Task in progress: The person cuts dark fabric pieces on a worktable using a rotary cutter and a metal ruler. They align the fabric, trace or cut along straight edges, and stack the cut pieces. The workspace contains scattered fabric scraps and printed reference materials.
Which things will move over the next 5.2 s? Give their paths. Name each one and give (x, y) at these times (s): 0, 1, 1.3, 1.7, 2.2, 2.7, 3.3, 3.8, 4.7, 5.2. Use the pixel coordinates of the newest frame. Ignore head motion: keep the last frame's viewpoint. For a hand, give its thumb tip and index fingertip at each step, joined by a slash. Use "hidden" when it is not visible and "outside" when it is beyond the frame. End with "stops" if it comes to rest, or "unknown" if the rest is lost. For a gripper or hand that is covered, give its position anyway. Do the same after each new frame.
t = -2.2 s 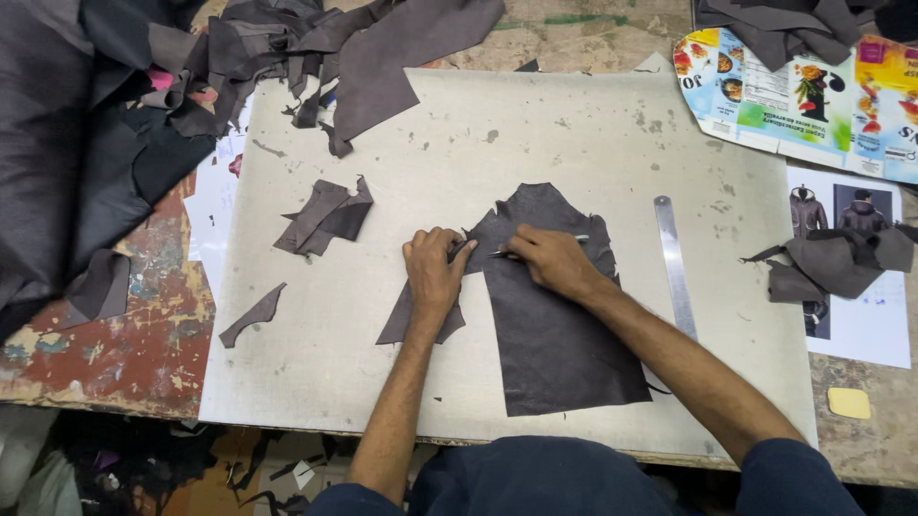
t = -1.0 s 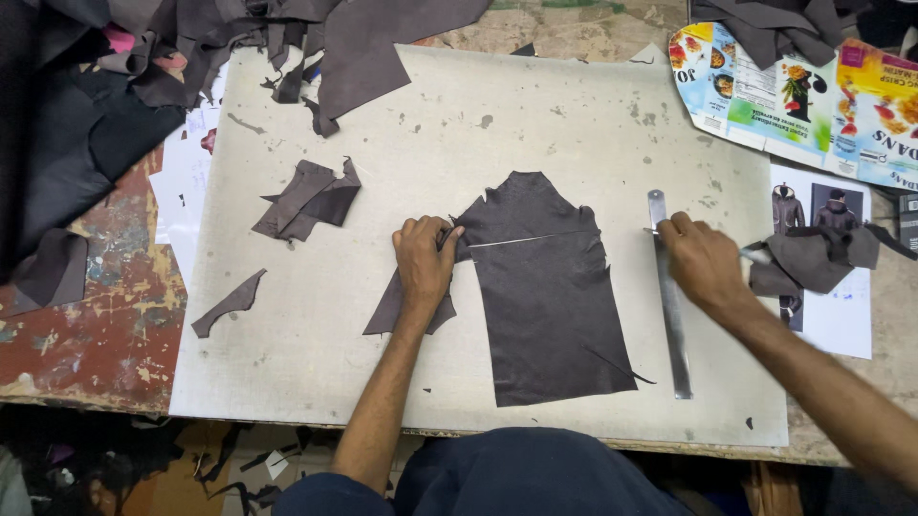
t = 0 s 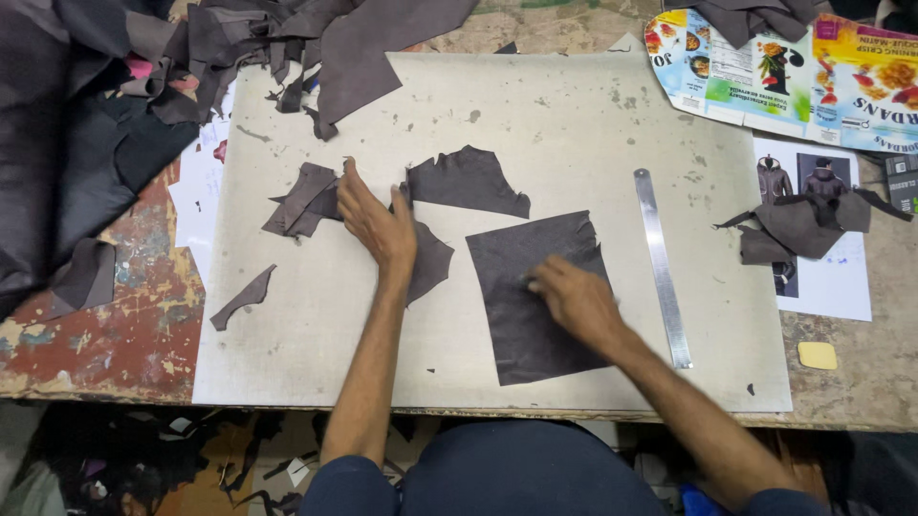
large rectangular dark leather panel: (541, 298) (553, 294) (563, 295) (582, 310) (561, 313) (555, 313) (574, 305) (560, 299) (580, 305) (572, 303)
teal utility knife: (489, 212) (526, 183) (591, 190) (603, 220) (617, 256) (631, 291) (659, 292) (748, 312) stops
left hand: (410, 193)/(373, 166) (483, 255)/(426, 221) (488, 255)/(450, 225) (551, 243)/(528, 223) (586, 232)/(575, 225) (571, 240)/(560, 221) (578, 224)/(587, 195) (647, 411)/(671, 380) (592, 265)/(585, 226) (605, 278)/(586, 224)
right hand: (533, 290)/(525, 280) (496, 224)/(488, 222) (544, 212)/(535, 204) (619, 228)/(617, 217) (615, 248)/(602, 229) (645, 293)/(642, 282) (667, 304)/(678, 289) (684, 314)/(687, 293) (622, 250)/(633, 230) (595, 235)/(617, 222)

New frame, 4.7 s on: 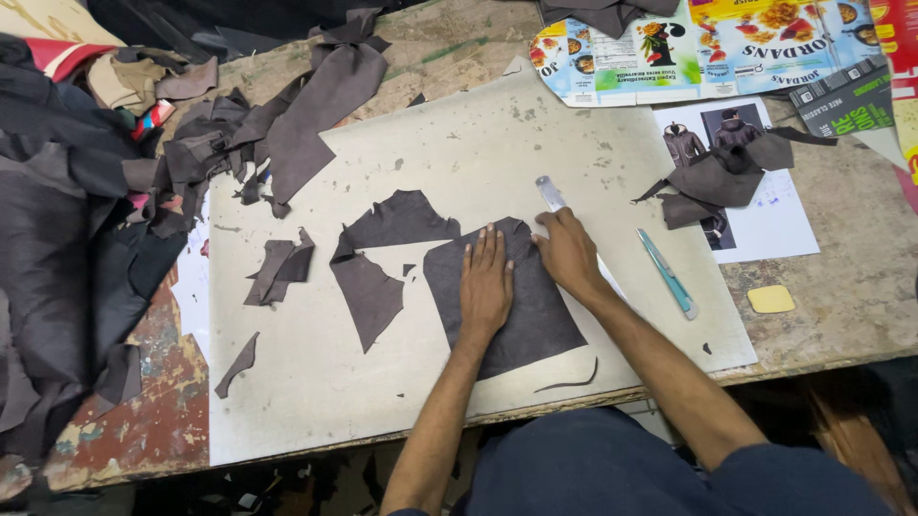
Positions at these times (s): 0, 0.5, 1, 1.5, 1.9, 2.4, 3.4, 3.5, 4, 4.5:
large rectangular dark leather panel: (508, 298) (504, 299) (497, 294) (498, 279) (502, 282) (493, 288) (501, 277) (502, 276) (506, 285) (517, 297)
steel ruler: (600, 265) (600, 265) (600, 265) (600, 265) (600, 265) (600, 265) (600, 265) (600, 265) (603, 246) (612, 263)
left hand: (515, 261)/(499, 229) (529, 269)/(499, 227) (521, 264)/(492, 226) (486, 255)/(464, 226) (490, 258)/(464, 228) (526, 276)/(514, 236) (507, 259)/(466, 228) (507, 258)/(465, 227) (564, 325)/(534, 265) (539, 295)/(551, 253)
right hand: (532, 240)/(537, 220) (514, 234)/(531, 218) (515, 220)/(524, 213) (539, 205)/(536, 203) (546, 211)/(552, 195) (526, 239)/(538, 238) (538, 227)/(550, 237) (539, 227)/(550, 236) (616, 295)/(643, 279) (637, 338)/(645, 310)

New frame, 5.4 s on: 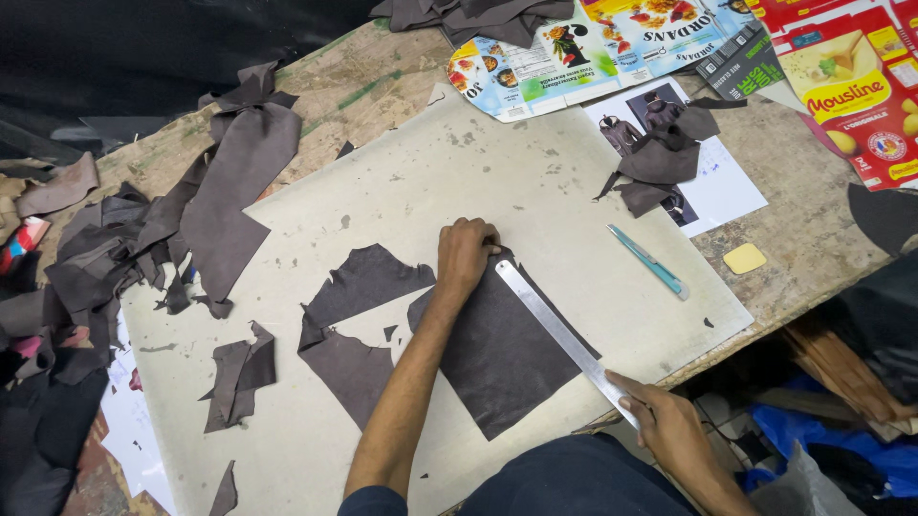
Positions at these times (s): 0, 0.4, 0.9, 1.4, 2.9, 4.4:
steel ruler: (568, 341) (566, 337) (557, 325) (554, 322) (566, 320) (582, 312)
teal utility knife: (650, 262) (650, 262) (650, 262) (650, 262) (531, 256) (571, 305)
left hand: (501, 248)/(496, 242) (506, 261)/(502, 253) (537, 304)/(501, 258) (555, 318)/(503, 262) (558, 324)/(501, 257) (513, 294)/(491, 265)
right hand: (621, 399)/(611, 374) (609, 387)/(596, 362) (610, 384)/(594, 360) (607, 381)/(594, 358) (534, 274)/(525, 248) (575, 322)/(590, 291)

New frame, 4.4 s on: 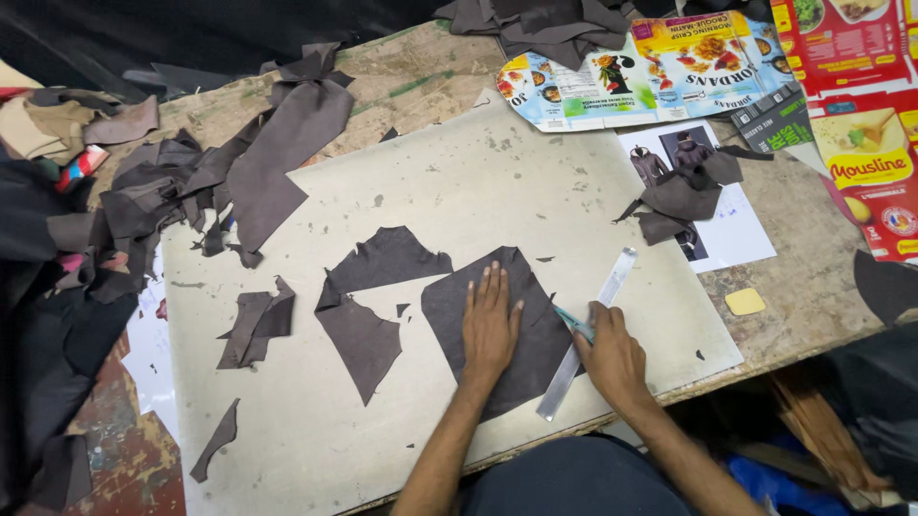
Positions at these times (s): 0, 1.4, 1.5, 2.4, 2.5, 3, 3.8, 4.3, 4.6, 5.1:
large rectangular dark leather panel: (499, 333) (489, 327) (489, 327) (514, 341) (542, 301) (503, 219) (502, 216) (493, 229) (505, 300) (500, 328)
teal utility knife: (577, 324) (517, 267) (523, 270) (600, 238) stops
crumpled bunch of leather scraps: (683, 195) (683, 195) (683, 195) (683, 195) (683, 195) (776, 194) (777, 199) (770, 210) stops
left hand: (523, 303)/(506, 272) (505, 281)/(495, 257) (502, 277)/(495, 253) (505, 294)/(513, 281) (489, 252)/(494, 238) (452, 229)/(443, 230) (441, 225)/(445, 229) (448, 253)/(424, 247) (497, 356)/(435, 339) (454, 388)/(427, 378)
right hand: (579, 338)/(597, 311) (537, 275)/(541, 274) (542, 279)/(545, 278) (564, 327)/(536, 303) (584, 282)/(567, 261) (766, 215)/(772, 195) (796, 217)/(831, 178) (783, 214)/(820, 190) (676, 276)/(672, 259) (552, 384)/(520, 338)

